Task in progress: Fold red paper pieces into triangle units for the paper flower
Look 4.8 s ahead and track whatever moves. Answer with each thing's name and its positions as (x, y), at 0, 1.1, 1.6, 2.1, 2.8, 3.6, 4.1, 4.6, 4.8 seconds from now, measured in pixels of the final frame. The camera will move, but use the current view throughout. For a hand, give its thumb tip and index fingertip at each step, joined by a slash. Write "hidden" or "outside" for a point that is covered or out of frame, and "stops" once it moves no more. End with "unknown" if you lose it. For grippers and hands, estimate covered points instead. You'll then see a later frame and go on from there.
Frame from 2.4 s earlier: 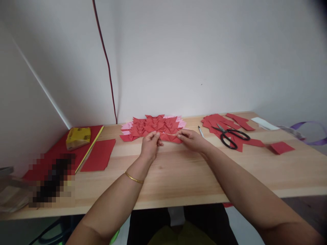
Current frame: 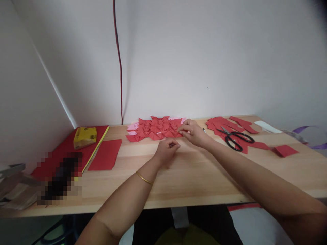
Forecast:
folded red paper unit: (174, 129) (172, 117) (168, 117) (168, 117) (167, 117) hidden hidden hidden hidden
red square paper sheet: (105, 154) (105, 154) (105, 154) (105, 154) (105, 154) (105, 154) (112, 147) (112, 145) (109, 142)
right hand: (181, 131)/(178, 132) (180, 115)/(178, 117) (176, 115)/(172, 116) (175, 115)/(172, 116) (177, 125)/(174, 126) (180, 149)/(178, 148) stops

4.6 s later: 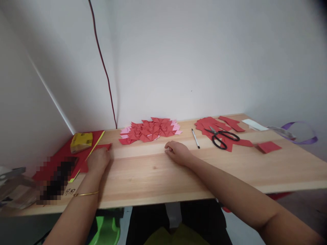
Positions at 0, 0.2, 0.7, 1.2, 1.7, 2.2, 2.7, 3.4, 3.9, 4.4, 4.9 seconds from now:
red square paper sheet: (104, 148) (101, 146) (100, 153) (106, 124) (159, 135) (157, 135) (154, 133) (152, 131) (151, 131) (148, 132) (147, 132)
left hand: (108, 150)/(106, 154) (101, 148)/(95, 152) (105, 147)/(99, 152) (95, 118)/(93, 125) (151, 135)/(147, 140) (156, 136)/(160, 135) (153, 135)/(157, 131) (158, 139)/(158, 137) (157, 138)/(156, 138) (160, 141)/(159, 138) (158, 139)/(156, 137)
right hand: (168, 151)/(167, 150) (168, 151)/(167, 150) (168, 152)/(167, 150) (166, 146)/(166, 147) (168, 139)/(173, 142) (168, 140)/(170, 136) (168, 144)/(166, 144) (168, 142)/(170, 141) (166, 141)/(166, 143) (164, 145)/(164, 146) (165, 144)/(167, 147)

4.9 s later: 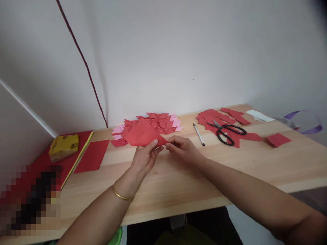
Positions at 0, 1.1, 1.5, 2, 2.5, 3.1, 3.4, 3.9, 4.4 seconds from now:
red square paper sheet: (145, 135) (155, 135) (154, 136) (157, 134) (158, 133) (155, 137) (155, 137) (160, 133) (160, 131)
left hand: (158, 140)/(155, 138) (165, 146)/(164, 141) (166, 146)/(164, 141) (158, 139)/(157, 139) (148, 133)/(151, 136) (168, 149)/(167, 143) (167, 148)/(166, 146) (151, 137)/(148, 143) (146, 134)/(146, 140)
right hand: (166, 145)/(168, 148) (167, 143)/(168, 146) (168, 143)/(168, 145) (171, 139)/(174, 143) (171, 139)/(175, 142) (170, 142)/(172, 144) (170, 142)/(172, 144) (172, 139)/(175, 141) (172, 140)/(176, 142)

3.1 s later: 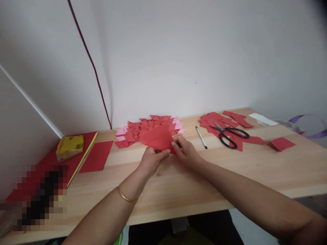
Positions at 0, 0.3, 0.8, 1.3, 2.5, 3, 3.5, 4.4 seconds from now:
red square paper sheet: (158, 138) (158, 138) (163, 134) (163, 132) (161, 133) (156, 135) (151, 133) (165, 139)
left hand: (171, 151)/(170, 145) (170, 150)/(169, 147) (154, 138)/(151, 145) (150, 136)/(149, 141) (155, 139)/(151, 144) (169, 147)/(167, 147) (161, 142)/(160, 147) (162, 142)/(160, 142)
right hand: (173, 144)/(175, 146) (173, 144)/(175, 146) (175, 141)/(178, 143) (175, 141)/(178, 144) (175, 140)/(178, 143) (172, 143)/(173, 142) (168, 148)/(171, 155) (176, 141)/(180, 143)

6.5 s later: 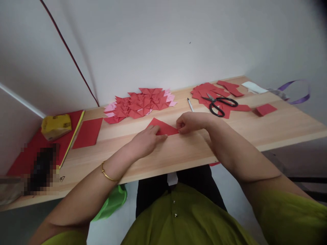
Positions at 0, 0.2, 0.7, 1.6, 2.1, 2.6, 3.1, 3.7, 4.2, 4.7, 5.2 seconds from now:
red square paper sheet: (162, 127) (161, 128) (159, 131) (164, 127) (162, 132) (163, 130) (157, 111) (158, 110) (157, 110) (156, 111) (151, 109)
left hand: (162, 139)/(163, 136) (159, 141)/(161, 139) (143, 144)/(148, 144) (159, 131)/(165, 129) (160, 137)/(154, 120) (161, 134)/(156, 113) (151, 113)/(149, 116) (149, 112)/(148, 117) (144, 109)/(146, 115) (144, 109)/(147, 115) (154, 116)/(155, 117)
right hand: (183, 132)/(183, 133) (183, 132)/(183, 133) (186, 132)/(185, 133) (178, 126)/(179, 125) (166, 130)/(168, 124) (167, 127)/(170, 126) (164, 113)/(167, 109) (167, 107)/(171, 110) (166, 110)/(169, 111) (166, 111)/(169, 113) (165, 110)/(166, 114)

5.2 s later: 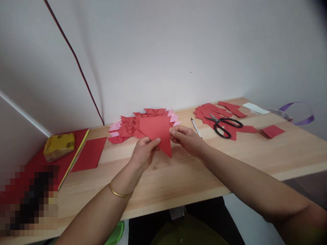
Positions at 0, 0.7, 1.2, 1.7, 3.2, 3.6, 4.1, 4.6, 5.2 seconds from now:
red square paper sheet: (158, 131) (150, 129) (154, 135) (160, 137) (162, 142) (170, 155) (170, 162) (174, 144) (180, 131)
left hand: (161, 139)/(161, 139) (159, 137)/(158, 134) (155, 135)/(153, 130) (158, 136)/(156, 133) (154, 134)/(154, 137) (167, 145)/(168, 149) (165, 149)/(166, 153) (156, 148)/(155, 150) (146, 140)/(146, 142)
right hand: (172, 132)/(173, 136) (166, 150)/(174, 153) (168, 161)/(176, 161) (167, 139)/(175, 144) (168, 153)/(163, 149) (171, 138)/(170, 136) (168, 145)/(171, 147) (178, 127)/(181, 131) (187, 118)/(189, 123)

